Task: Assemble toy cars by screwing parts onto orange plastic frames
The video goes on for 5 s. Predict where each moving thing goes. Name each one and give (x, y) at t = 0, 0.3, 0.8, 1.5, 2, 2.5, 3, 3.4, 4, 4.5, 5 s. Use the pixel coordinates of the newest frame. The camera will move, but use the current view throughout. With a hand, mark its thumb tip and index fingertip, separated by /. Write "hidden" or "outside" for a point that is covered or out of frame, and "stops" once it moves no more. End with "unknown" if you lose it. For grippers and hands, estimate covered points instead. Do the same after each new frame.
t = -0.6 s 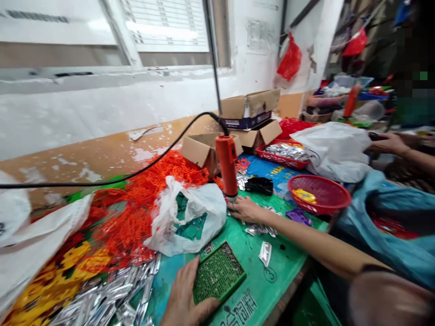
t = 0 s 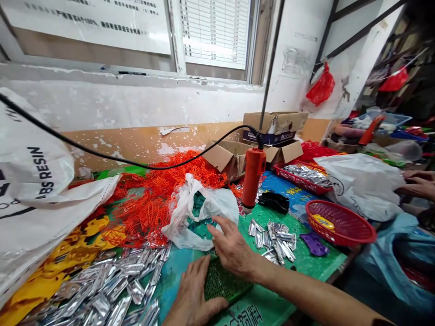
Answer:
orange plastic car frame: hidden hidden hidden hidden hidden (169, 235) outside outside outside outside outside
left hand: (219, 302)/(212, 258) (220, 289)/(209, 252) (225, 291)/(213, 260) (203, 285)/(199, 266) (155, 279)/(156, 280) (149, 260)/(158, 254) (176, 287)/(195, 286) (172, 307)/(173, 291) (177, 325)/(179, 308) outside outside
right hand: (217, 239)/(206, 225) (225, 186)/(226, 179) (232, 191)/(234, 186) (170, 226)/(167, 211) (173, 238)/(171, 235) (174, 240)/(170, 247) (215, 279)/(198, 275) (199, 236)/(199, 228) (200, 239)/(200, 230) (203, 238)/(203, 230) unknown

